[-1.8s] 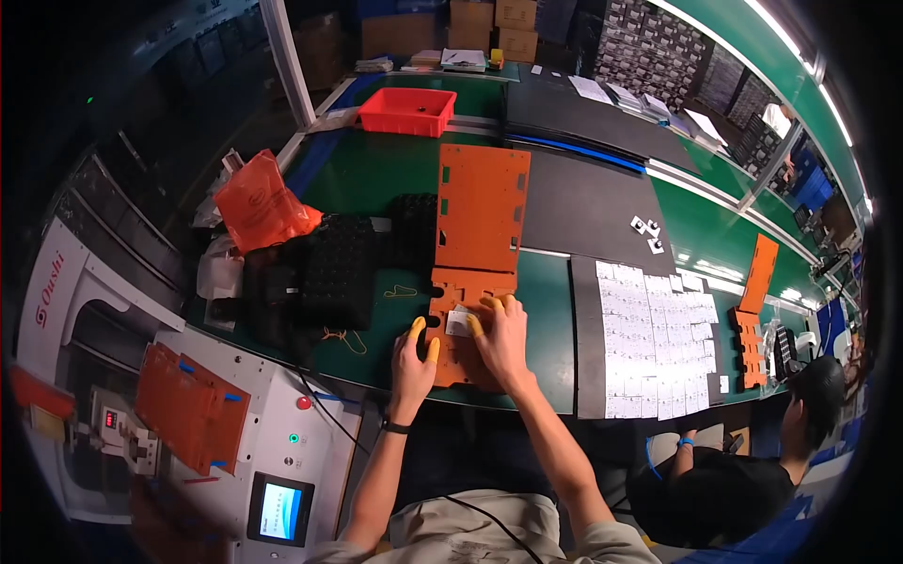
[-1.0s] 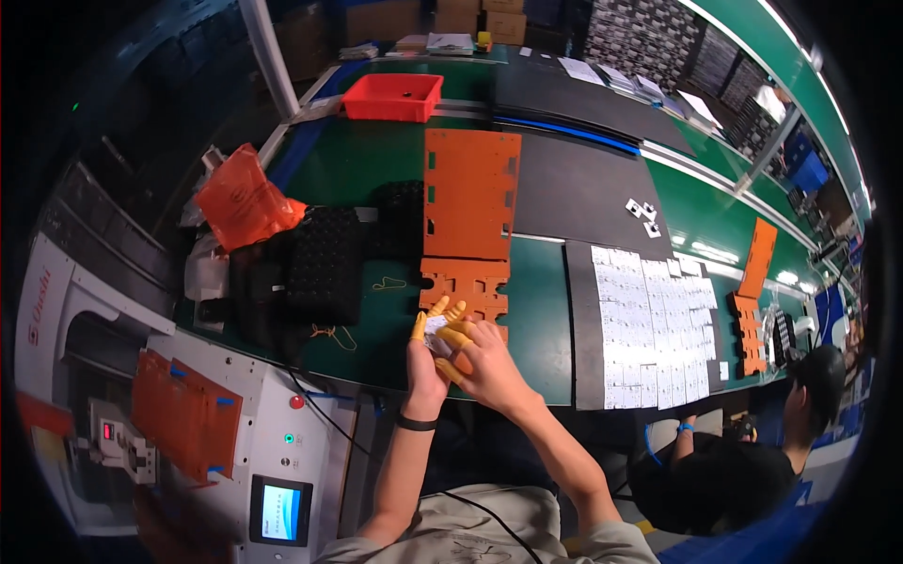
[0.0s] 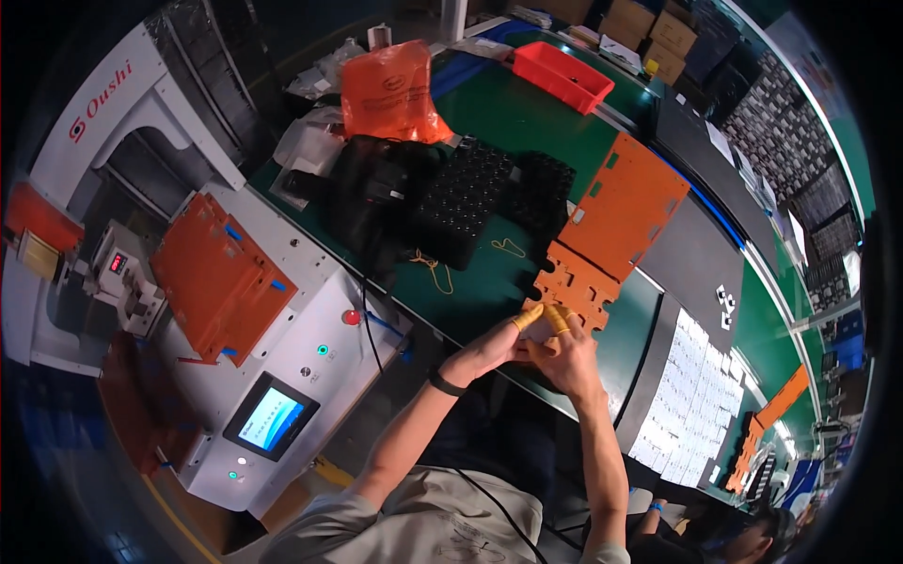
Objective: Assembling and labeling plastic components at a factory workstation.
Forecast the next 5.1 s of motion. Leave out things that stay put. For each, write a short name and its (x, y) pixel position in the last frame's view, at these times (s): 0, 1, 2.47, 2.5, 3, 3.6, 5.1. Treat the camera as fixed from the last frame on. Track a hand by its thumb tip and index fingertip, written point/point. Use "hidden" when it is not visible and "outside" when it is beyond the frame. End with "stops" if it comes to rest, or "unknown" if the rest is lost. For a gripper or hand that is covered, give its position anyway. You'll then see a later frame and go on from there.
stack of small white circuit boards: (538, 330) (567, 314) stops
left hand: (529, 306)/(550, 316) (440, 316)/(438, 310) (403, 363)/(417, 351) (421, 377)/(429, 360) (423, 373)/(407, 358) (432, 375)/(418, 358) (435, 351)/(448, 330)
right hand: (535, 340)/(546, 306) (578, 354)/(595, 326) (443, 324)/(426, 352) (442, 322)/(424, 349) (441, 340)/(439, 326) (449, 375)/(445, 352) (462, 361)/(457, 356)

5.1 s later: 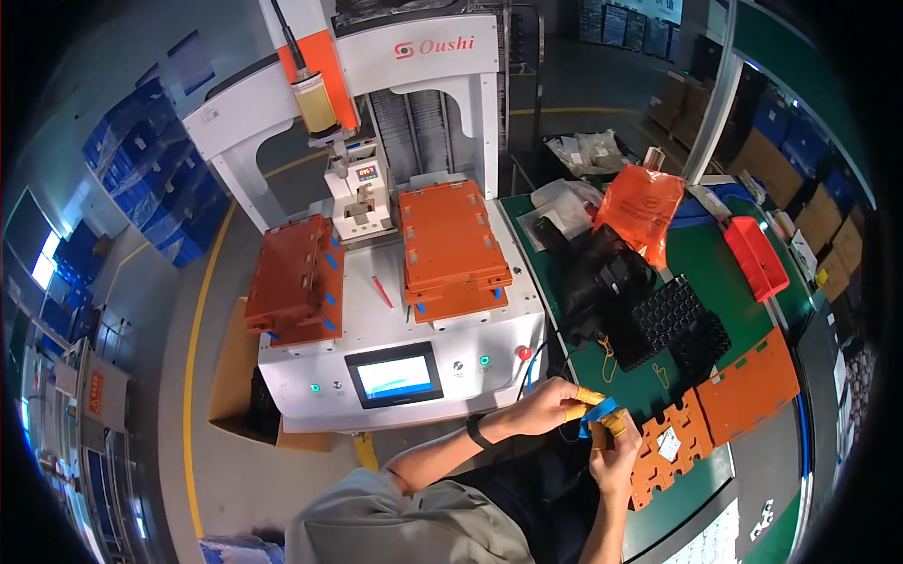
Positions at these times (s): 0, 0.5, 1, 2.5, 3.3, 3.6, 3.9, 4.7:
left hand: (585, 409)/(602, 400) (606, 416)/(624, 414) (603, 368)/(598, 317) (654, 385)/(666, 377) (687, 481)/(691, 475) (666, 440)/(659, 454) (669, 456)/(688, 433) (652, 458)/(669, 454)
right hand: (598, 427)/(600, 420) (613, 436)/(614, 423) (589, 393)/(592, 384) (582, 457)/(600, 447) (608, 500)/(624, 484) (712, 493)/(735, 499) (713, 486)/(730, 503) (716, 486)/(732, 491)

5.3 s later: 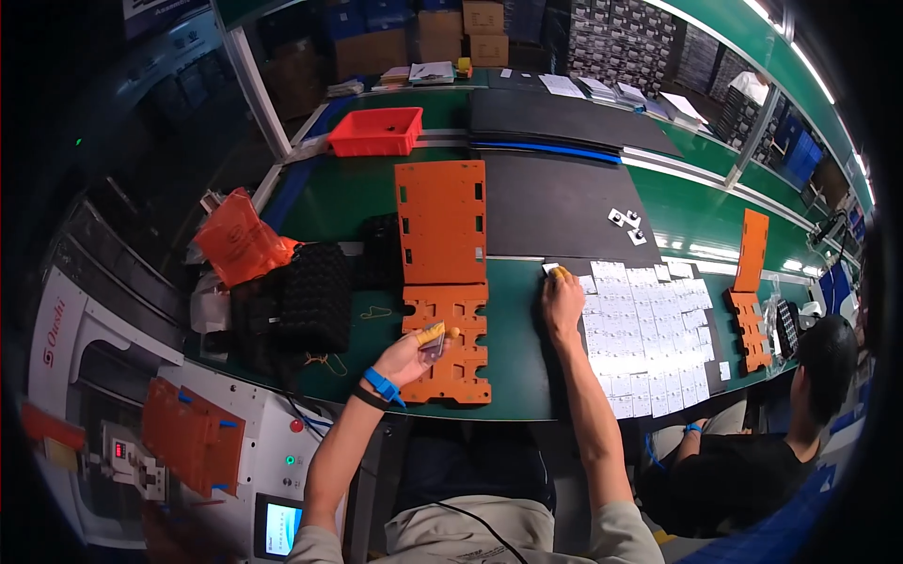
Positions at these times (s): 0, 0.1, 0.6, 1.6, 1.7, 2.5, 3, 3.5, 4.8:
stack of small white circuit boards: (433, 345) (440, 347) (471, 345) (478, 320) (476, 321) (498, 312) (496, 316) (475, 340) (360, 372)
left hand: (435, 326)/(449, 328) (438, 324)/(456, 325) (459, 315)/(483, 307) (475, 293)/(492, 287) (474, 293)/(489, 287) (486, 283)/(506, 284) (488, 286)/(501, 290) (477, 309)/(497, 306) (356, 370)/(365, 360)
right hand: (550, 280)/(554, 270) (554, 279)/(557, 268) (499, 323)/(495, 310) (554, 290)/(557, 277) (560, 286)/(560, 278) (504, 297)/(497, 270) (554, 327)/(585, 306) (555, 311)/(552, 292) (302, 261)/(317, 251)

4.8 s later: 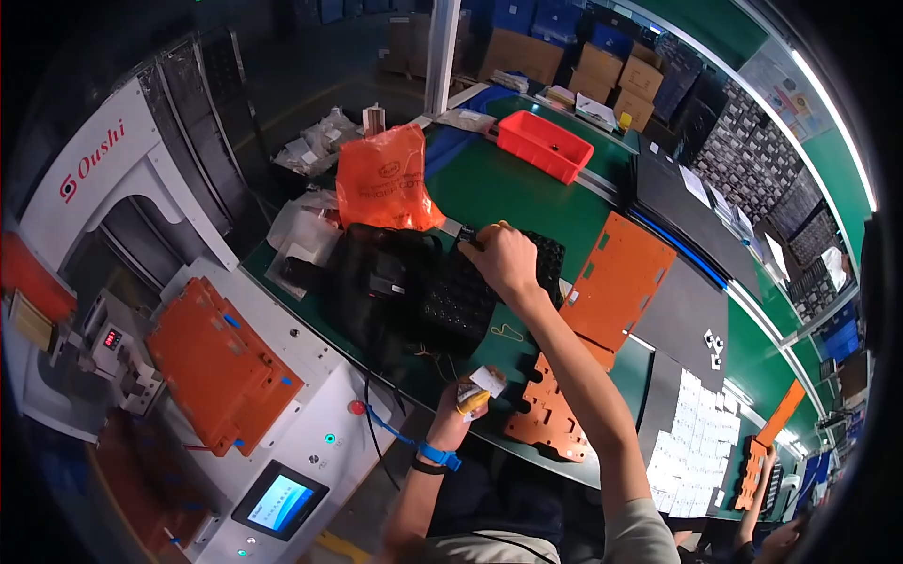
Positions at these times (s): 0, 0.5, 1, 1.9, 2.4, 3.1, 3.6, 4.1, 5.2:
stack of small white circuit boards: (477, 391) (477, 386) (496, 422) (527, 434) (541, 427) (535, 430) (515, 422) (510, 424) (523, 442)
white square circuit board: hidden hidden (522, 403) (564, 417) (567, 411) (593, 373) stops
small black lens holder: hidden hidden (538, 405) (572, 420) (572, 415) hidden hidden hidden hidden
left hand: (473, 387)/(485, 380) (480, 390)/(485, 365) (529, 422)/(511, 375) (563, 437)/(554, 397) (560, 422)/(562, 407) (529, 404)/(552, 397) (506, 393)/(530, 393) (494, 396)/(527, 397) (526, 422)/(532, 386)
right hand: (465, 247)/(485, 244) (474, 248)/(486, 249) (547, 414)/(543, 395) (579, 435)/(583, 414) (582, 434)/(586, 414) (603, 380)/(596, 382) (585, 337)/(596, 331) (463, 229)/(470, 221) (543, 423)/(546, 402)

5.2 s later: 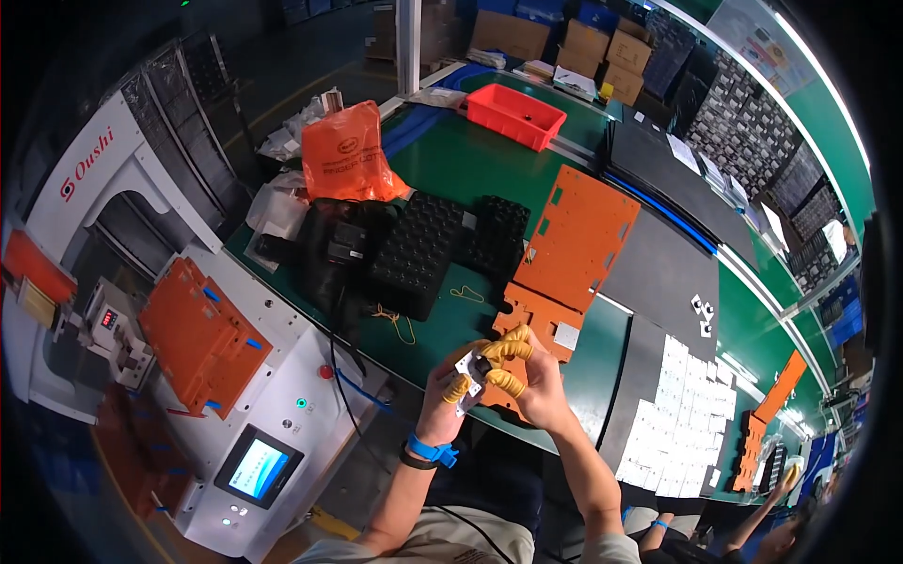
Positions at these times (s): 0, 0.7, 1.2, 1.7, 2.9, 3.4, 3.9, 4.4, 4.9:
stack of small white circuit boards: (466, 398) (460, 401) (461, 402) (486, 382) (470, 365) (445, 367) (416, 365) stops
white square circuit board: (470, 369) (465, 362) (469, 363) (506, 376) (555, 365) stops
black plastic compartment tray: (420, 245) (420, 245) (420, 245) (420, 245) (420, 245) (420, 245) (421, 231) (486, 200) (504, 221)
left hand: (463, 374)/(479, 341) (459, 369)/(477, 348) (471, 369)/(482, 350) (514, 378)/(500, 350) (492, 350)/(490, 336) (436, 337)/(459, 330) (400, 339)/(424, 342) (404, 336)/(428, 333) (400, 340)/(425, 333)
right hand: (485, 378)/(489, 356) (473, 384)/(481, 360) (480, 389)/(487, 366) (510, 391)/(518, 373) (568, 375)/(561, 376) (523, 329)/(544, 323) (375, 254)/(434, 214) (455, 211)/(507, 188) (470, 239)/(506, 218)

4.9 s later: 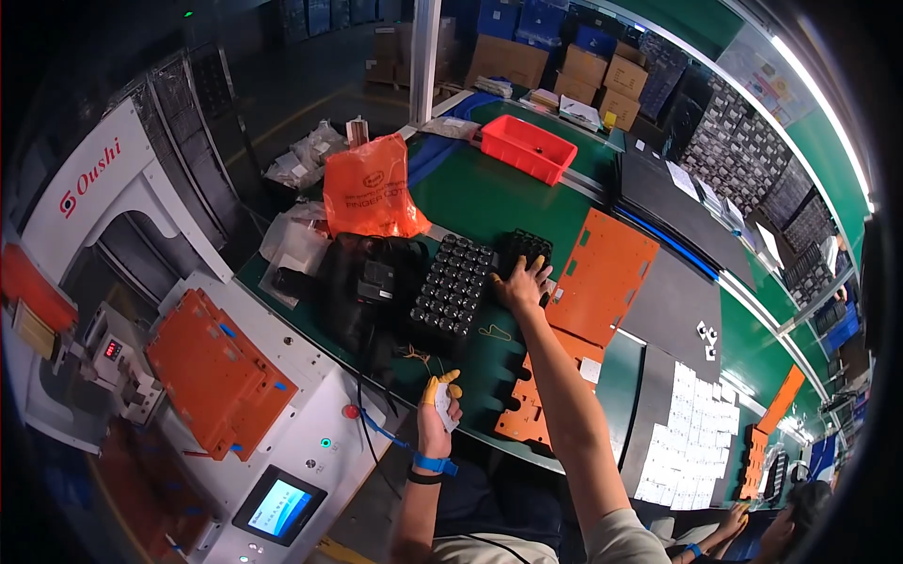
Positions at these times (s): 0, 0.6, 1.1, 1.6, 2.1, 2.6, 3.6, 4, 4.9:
stack of small white circuit boards: (444, 406) (448, 405) (459, 411) (511, 431) (520, 429) (526, 432) (511, 418) (523, 423) hidden
white square circuit board: hidden hidden hidden (521, 404) (550, 411) (557, 419) (566, 427) (570, 424) hidden
small black lens holder: hidden hidden hidden (539, 401) (561, 412) (570, 421) hidden hidden hidden
left hand: (431, 380)/(455, 373) (431, 380)/(456, 371) (449, 382)/(462, 376) (509, 404)/(520, 380) (556, 424)/(539, 382) (563, 429)/(552, 389) (505, 388)/(526, 374) (521, 394)/(543, 383) (522, 403)/(538, 402)
right hand: (492, 276)/(526, 255) (475, 300)/(486, 299) (466, 331)/(486, 327) (544, 411)/(542, 389) (566, 426)/(570, 403) (567, 437)/(580, 408) (572, 429)/(569, 440) (573, 423)/(586, 409) (549, 439)/(561, 388)

